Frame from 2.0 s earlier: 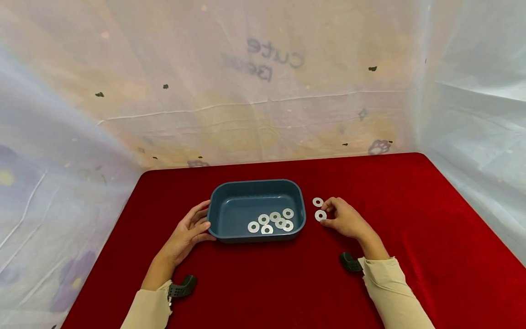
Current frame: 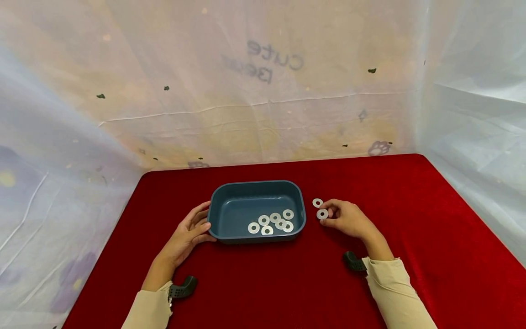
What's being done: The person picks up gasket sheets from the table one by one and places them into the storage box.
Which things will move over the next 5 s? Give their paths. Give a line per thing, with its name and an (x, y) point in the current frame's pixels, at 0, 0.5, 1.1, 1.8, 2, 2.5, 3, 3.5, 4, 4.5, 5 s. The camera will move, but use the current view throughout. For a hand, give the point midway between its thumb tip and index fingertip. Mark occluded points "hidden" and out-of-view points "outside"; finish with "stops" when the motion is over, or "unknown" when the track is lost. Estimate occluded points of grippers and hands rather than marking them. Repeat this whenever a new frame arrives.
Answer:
silver ring gasket: (322, 215) (324, 211) (326, 208) (328, 205) (329, 204) (328, 202) (322, 202) (316, 201) (303, 198) (286, 205) (286, 205)
right hand: (319, 217) (320, 214) (322, 211) (324, 208) (324, 207) (324, 206) (318, 206) (311, 204) (298, 202) (292, 201) (307, 200)

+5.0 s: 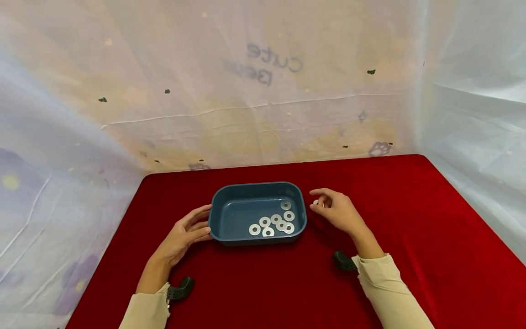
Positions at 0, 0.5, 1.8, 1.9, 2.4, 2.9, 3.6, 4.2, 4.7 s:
silver ring gasket: (317, 204) (317, 204) (320, 207) (321, 207) (322, 207) (323, 206) (323, 201) (324, 197) (325, 195)
right hand: (308, 201) (316, 200) (317, 208) (317, 209) (318, 209) (321, 208) (319, 203) (320, 200) (321, 198)

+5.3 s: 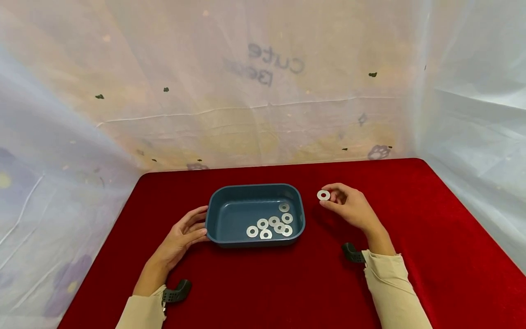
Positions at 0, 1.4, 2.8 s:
silver ring gasket: (324, 196) (299, 198) (288, 215)
right hand: (320, 198) (293, 202) unknown

